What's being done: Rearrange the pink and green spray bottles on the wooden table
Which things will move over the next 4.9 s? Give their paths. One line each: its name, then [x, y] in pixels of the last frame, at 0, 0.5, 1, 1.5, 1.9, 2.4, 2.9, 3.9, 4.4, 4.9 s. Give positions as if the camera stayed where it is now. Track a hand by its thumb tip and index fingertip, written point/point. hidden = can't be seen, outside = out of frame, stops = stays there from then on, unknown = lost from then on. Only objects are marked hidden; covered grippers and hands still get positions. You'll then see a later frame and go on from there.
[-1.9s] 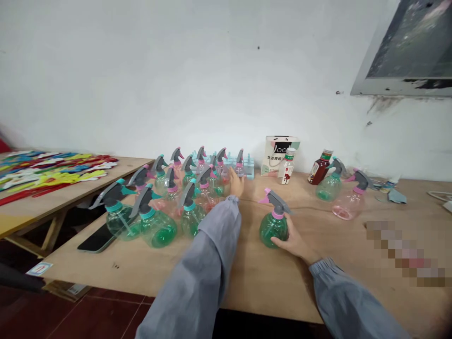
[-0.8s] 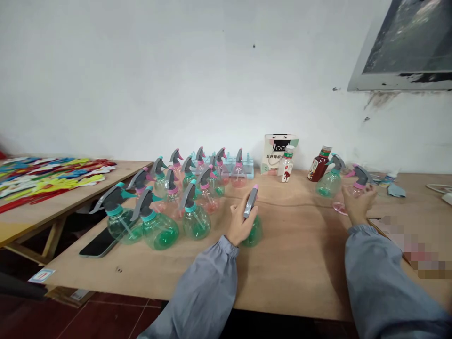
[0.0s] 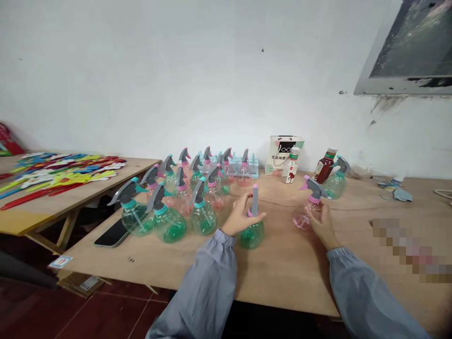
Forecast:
green spray bottle with pink collar: [252, 229] [261, 235] [261, 236] [261, 231] [253, 218] [247, 204] [244, 179] stops
pink spray bottle with pink collar: [307, 213] [306, 213] [307, 212] [307, 213] [306, 213] [302, 212] [293, 212] [259, 226] [252, 228] [252, 227]
green spray bottle with teal collar: [335, 183] [335, 183] [335, 183] [335, 183] [335, 183] [335, 183] [335, 183] [313, 196] [303, 203] [294, 207]
left hand: [265, 214]/[258, 196] [260, 209]/[259, 200] [262, 211]/[260, 200] [264, 211]/[263, 201] [261, 204]/[255, 188] [253, 201]/[243, 195] [252, 179]/[236, 173] [268, 211]/[266, 198] [260, 204]/[259, 200] [251, 201]/[250, 204]
right hand: [305, 208]/[313, 199] [305, 209]/[312, 199] [304, 209]/[312, 198] [304, 209]/[312, 199] [303, 208]/[311, 198] [301, 211]/[308, 198] [293, 217]/[299, 200] unknown

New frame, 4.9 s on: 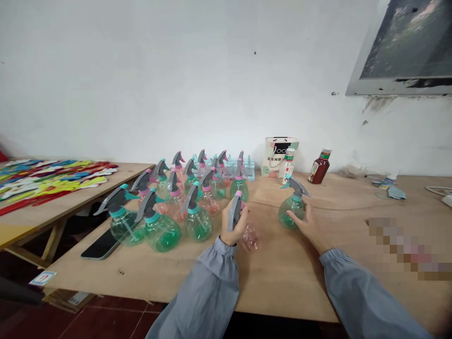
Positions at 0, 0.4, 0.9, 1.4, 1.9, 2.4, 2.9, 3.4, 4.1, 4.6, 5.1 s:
pink spray bottle with pink collar: [248, 233] [250, 233] [248, 234] [242, 228] [235, 214] [239, 211] [239, 212] [240, 212] [240, 212] [241, 212] [242, 216]
green spray bottle with teal collar: [292, 209] [293, 210] [292, 211] [292, 215] [289, 218] [284, 235] [280, 237] [283, 229] [320, 225] [332, 215] [333, 203]
left hand: [247, 205]/[246, 208] [246, 205]/[248, 211] [246, 206]/[247, 213] [247, 203]/[242, 198] [239, 198]/[235, 192] [245, 212]/[236, 202] [246, 212]/[238, 203] [246, 212]/[239, 203] [246, 212]/[238, 203] [246, 213]/[239, 203] [248, 216]/[242, 206]
right hand: [288, 211]/[298, 199] [289, 212]/[298, 199] [289, 211]/[298, 200] [297, 207]/[299, 196] [282, 193]/[277, 188] [295, 193]/[286, 202] [291, 196]/[285, 205] [289, 193]/[286, 200] [317, 197]/[315, 193] [318, 216]/[333, 207] unknown

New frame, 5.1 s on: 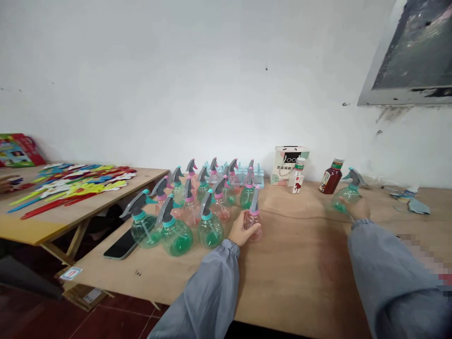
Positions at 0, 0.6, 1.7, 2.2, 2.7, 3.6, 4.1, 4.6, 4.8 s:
green spray bottle with pink collar: [247, 195] [247, 195] [255, 219] [256, 220] [255, 220] [255, 221] [256, 220] [256, 221] [260, 223]
pink spray bottle with pink collar: [253, 224] [275, 241] [297, 276] [299, 276] [300, 276] [360, 234] [375, 223] [368, 212] [370, 213]
green spray bottle with teal collar: [347, 215] [347, 198] stops
left hand: [258, 225]/[252, 214] [286, 262]/[273, 237] [260, 222]/[251, 206] [260, 222]/[251, 206] [260, 222]/[251, 205] [261, 222]/[251, 205] [260, 222]/[251, 206] [263, 224]/[253, 205] [266, 227]/[257, 207]

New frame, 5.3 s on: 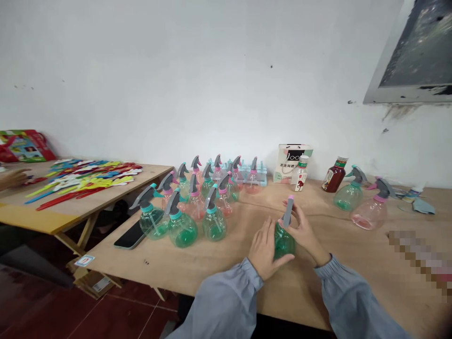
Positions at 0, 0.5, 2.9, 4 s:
green spray bottle with pink collar: [283, 239] [299, 246] [293, 262] [292, 239]
left hand: [294, 255]/[281, 222] [129, 220]/[117, 222] [157, 224]/[138, 225] [149, 226]/[133, 227]
right hand: [279, 220]/[285, 201] [310, 206]/[295, 202] [302, 214]/[293, 217] [306, 206]/[299, 202]

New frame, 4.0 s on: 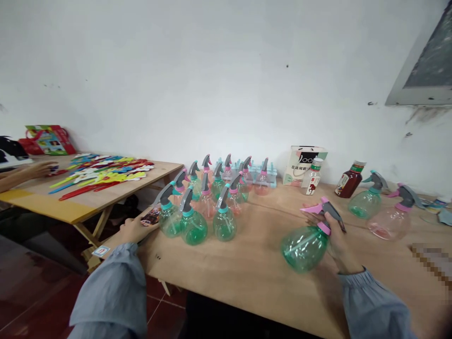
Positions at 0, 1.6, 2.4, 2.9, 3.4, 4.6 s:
green spray bottle with pink collar: [308, 245] [417, 244] stops
green spray bottle with teal collar: [224, 222] [224, 224] [288, 239] [306, 264] [311, 273] [261, 250]
left hand: [160, 221]/[144, 221] [231, 224]/[222, 207] [298, 256]/[291, 222] [269, 221]/[267, 218] [270, 227]/[269, 225] [270, 250]/[266, 218]
right hand: [322, 211]/[314, 206] [410, 250]/outside [286, 225]/[292, 206] [316, 223]/[295, 219] [312, 225]/[291, 220] [258, 233]/[260, 208]

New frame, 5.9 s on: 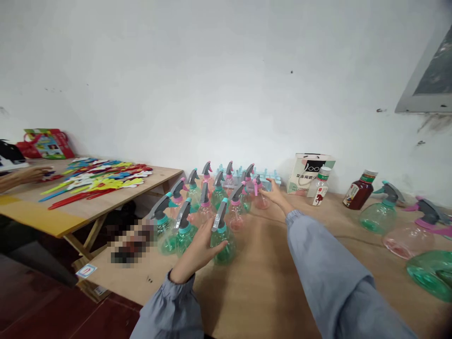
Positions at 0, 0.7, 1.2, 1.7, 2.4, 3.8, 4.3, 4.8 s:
green spray bottle with teal collar: hidden [223, 241] [223, 241] [223, 241] [224, 243] [229, 243] [229, 244] [269, 257]
pink spray bottle with pink collar: [262, 197] [287, 219] [308, 262] [329, 283] [331, 294] hidden hidden outside
right hand: [258, 189]/[265, 179] [282, 200]/[285, 202] [311, 231]/[303, 227] [331, 233]/[316, 233] [337, 241]/[318, 241] unknown

